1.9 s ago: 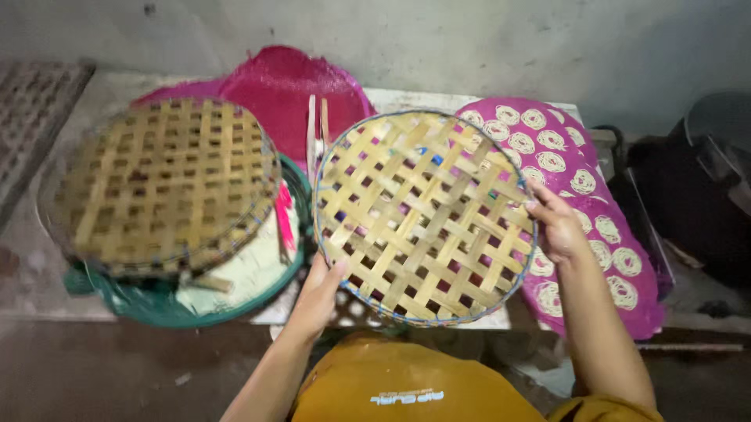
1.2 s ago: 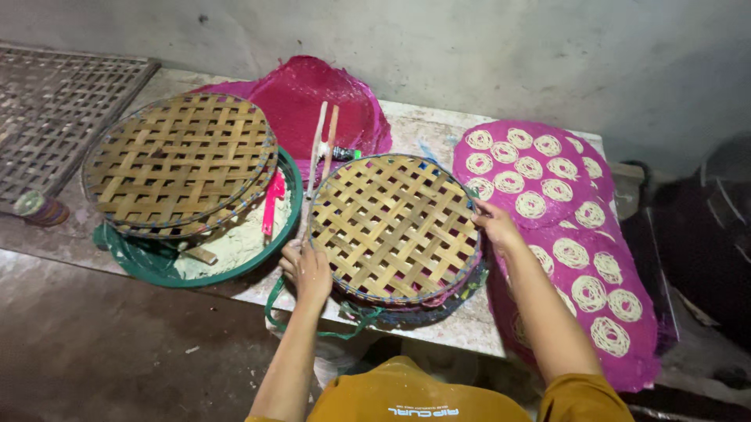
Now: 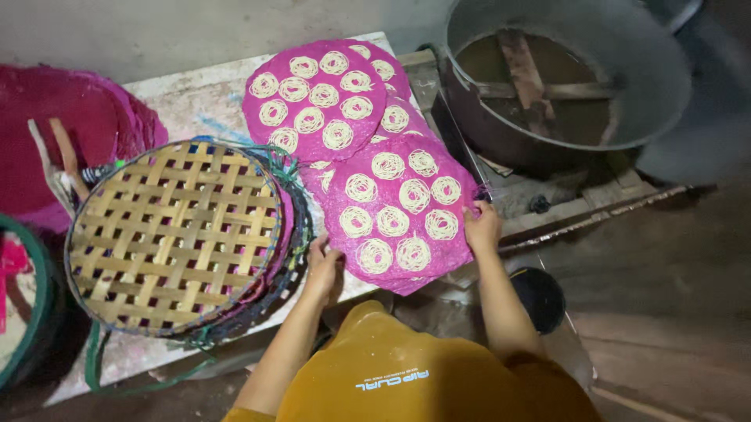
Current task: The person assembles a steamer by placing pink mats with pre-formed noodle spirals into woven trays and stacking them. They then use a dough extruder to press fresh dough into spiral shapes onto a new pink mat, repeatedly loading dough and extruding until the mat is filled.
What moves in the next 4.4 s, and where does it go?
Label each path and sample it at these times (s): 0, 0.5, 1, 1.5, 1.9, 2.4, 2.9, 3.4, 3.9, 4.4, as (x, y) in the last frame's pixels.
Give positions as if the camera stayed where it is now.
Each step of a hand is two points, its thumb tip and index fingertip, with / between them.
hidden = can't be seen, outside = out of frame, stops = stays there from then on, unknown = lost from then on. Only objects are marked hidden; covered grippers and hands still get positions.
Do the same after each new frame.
pink mat with noodle spirals: (401, 211) (401, 209) (404, 203) (192, 187) (192, 215) (178, 216) stops
left hand: (339, 248)/(330, 232) (332, 229)/(319, 223) (319, 187)/(309, 173) (52, 196)/(49, 182) (89, 283)/(82, 270) outside outside/(11, 413) outside outside outside
right hand: (462, 202)/(472, 199) (456, 198)/(463, 189) (458, 145)/(462, 141) (279, 90)/(289, 82) (296, 159)/(301, 154) (329, 144)/(329, 126) (255, 193)/(248, 175) (331, 165)/(332, 184) outside outside

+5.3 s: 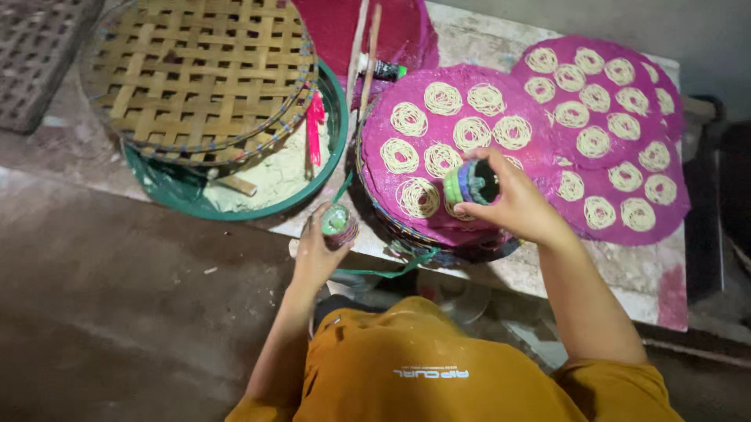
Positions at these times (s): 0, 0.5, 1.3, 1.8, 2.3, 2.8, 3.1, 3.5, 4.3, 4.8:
round woven bamboo tray: (197, 64) (197, 64) (197, 64) (197, 64) (197, 64) (197, 61) (187, 64) outside (464, 144) (467, 123)
small dark green cup: (479, 182) (409, 184) (417, 73) (415, 66) (564, 146) (543, 186) (545, 191) (552, 190) hidden hidden
small olive green cup: (454, 191) (393, 189) (387, 193) (387, 193) (387, 193) (387, 193) (387, 193) (387, 193) hidden hidden
small blue cup: (466, 185) (402, 186) (401, 112) (401, 74) (412, 78) (412, 78) (412, 78) (412, 78) hidden hidden
left hand: (353, 242)/(329, 201) (362, 243)/(321, 205) (292, 234)/(272, 216) (252, 224)/(227, 211) (136, 148)/(114, 140) (146, 118)/(91, 119) (104, 117)/(71, 111) (134, 131)/(107, 67) (359, 172)/(352, 136) (358, 154)/(362, 139)
right hand: (458, 211)/(468, 159) (407, 208)/(397, 161) (418, 97)/(412, 54) (408, 91)/(413, 45) (545, 166)/(572, 128) (529, 206)/(554, 166) (524, 210)/(559, 166) (558, 161)/(579, 129) (575, 110)/(574, 94) (575, 71)/(569, 52)

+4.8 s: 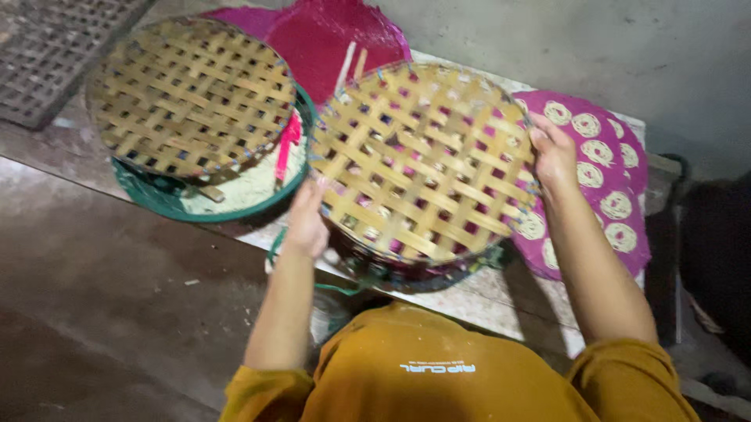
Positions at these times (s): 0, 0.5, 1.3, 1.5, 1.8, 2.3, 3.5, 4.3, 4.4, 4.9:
round woven bamboo tray: (422, 162) (325, 120) (393, 138) (419, 154) (409, 175) (428, 182) stops
pink mat with noodle spirals: (575, 141) (575, 141) (575, 141) (575, 141) (575, 141) (575, 141) (542, 154) (610, 75) (586, 74) (414, 163)
small dark green cup: hidden (498, 262) (484, 221) hidden hidden hidden hidden hidden hidden hidden
left hand: (323, 181)/(331, 169) (212, 204)/(214, 175) (284, 193)/(274, 171) (320, 187)/(303, 167) (326, 220)/(305, 200) (316, 226)/(289, 203) (490, 134)/(463, 124) outside/(534, 8) outside (303, 154)/(293, 146)
right hand: (532, 124)/(528, 107) (500, 282)/(505, 272) (524, 210)/(519, 185) (523, 147)/(520, 128) (497, 158)/(497, 140) (494, 175)/(502, 155) (594, 176)/(600, 182) (720, 69)/(733, 65) (707, 48)/(720, 44) (497, 116)/(499, 116)

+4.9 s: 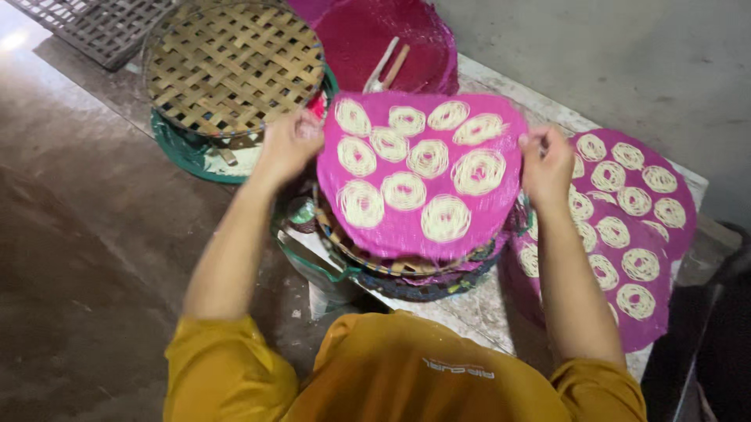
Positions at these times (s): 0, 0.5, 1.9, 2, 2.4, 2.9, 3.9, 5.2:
round woven bamboo tray: (232, 67) (232, 67) (232, 67) (232, 67) (232, 67) (232, 67) (232, 67) (276, 37)
pink mat with noodle spirals: (420, 170) (411, 190) (416, 188) stops
small light green cup: (302, 212) hidden (301, 213) (299, 212) (298, 201) (410, 221) (530, 179) (500, 143)
small translucent pink cup: hidden hidden hidden hidden hidden (371, 213) (353, 126) (350, 126)
left hand: (323, 139)/(316, 130) (315, 184)/(322, 180) (314, 225)/(294, 196) (314, 223)/(292, 194) (317, 218)/(272, 177) (386, 244)/(362, 164) (355, 121)/(339, 99) (221, 111)/(206, 86)
right hand: (525, 140)/(528, 140) (516, 186)/(517, 185) (544, 187)/(545, 177) (543, 185)/(544, 175) (532, 181)/(534, 168) (419, 209)/(420, 200) (542, 173)/(541, 162) (557, 170)/(570, 143)

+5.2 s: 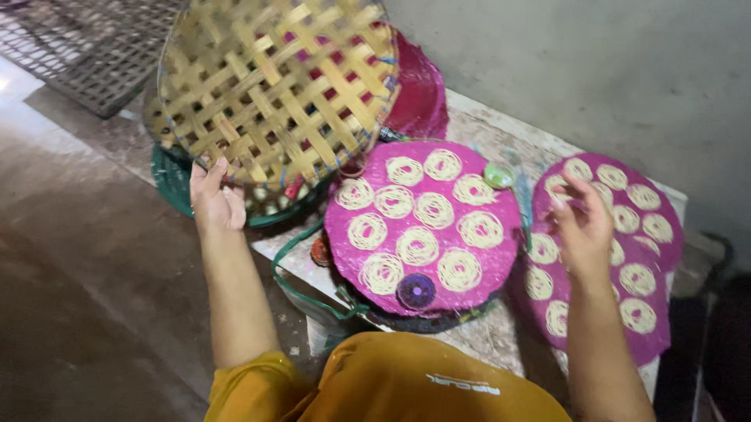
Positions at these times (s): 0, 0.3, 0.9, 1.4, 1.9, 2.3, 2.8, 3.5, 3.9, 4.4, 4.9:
round woven bamboo tray: (277, 84) (434, 184) (419, 214) (423, 219) (423, 219) (423, 219) (423, 219) (423, 219) (423, 219) (423, 219) hidden
pink mat with noodle spirals: (610, 287) (610, 287) (610, 287) (610, 287) (577, 288) (573, 284) (577, 285) (632, 286) (684, 273) (452, 197) (422, 216)
left hand: (224, 157)/(208, 133) (327, 215)/(320, 187) (333, 239)/(317, 224) (342, 246)/(327, 221) (514, 313)/(508, 297) (508, 290)/(501, 276) (514, 292)/(502, 280) (564, 254)/(558, 244) (565, 141)/(569, 135) (348, 159)/(346, 147) (324, 208)/(318, 199)
right hand: (556, 199)/(566, 173) (551, 221)/(536, 199) (511, 231)/(514, 235) (541, 255)/(543, 260) (658, 294)/(671, 287) (652, 283)/(666, 278) (650, 281)/(662, 282) (692, 255)/(699, 254) outside (544, 158)/(547, 157) (523, 204)/(527, 199)

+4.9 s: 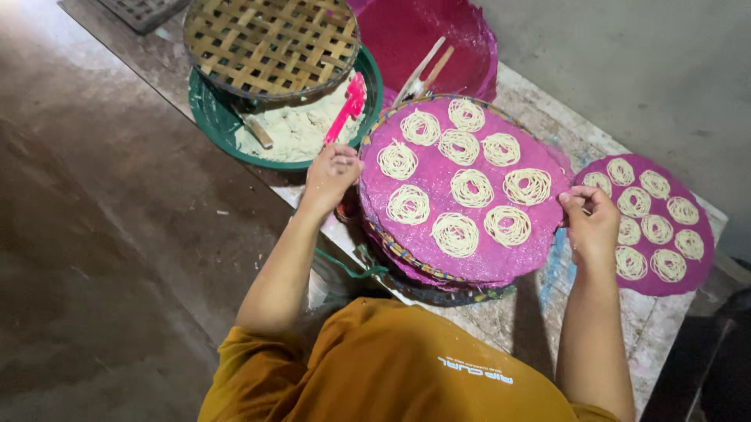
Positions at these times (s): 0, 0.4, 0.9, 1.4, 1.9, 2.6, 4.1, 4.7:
round woven bamboo tray: (272, 38) (272, 38) (272, 38) (272, 38) (272, 38) (272, 38) (463, 124) (430, 180)
small orange cup: hidden hidden (375, 209) (442, 242) (437, 245) (539, 134) hidden hidden
small yellow cup: hidden hidden hidden (369, 178) (382, 111) (385, 116) hidden hidden
left hand: (356, 166)/(351, 156) (347, 228)/(339, 192) (383, 240)/(346, 177) (379, 200)/(347, 130) (394, 129)/(368, 73) (318, 99)/(292, 78) (352, 133)/(352, 97) (347, 192)/(337, 164)
right hand: (563, 196)/(569, 192) (598, 215)/(605, 210) (465, 247)/(469, 197) (431, 271)/(437, 216) (430, 274)/(439, 222) (519, 148)/(556, 118) (622, 184)/(619, 149) (539, 211)/(550, 212)

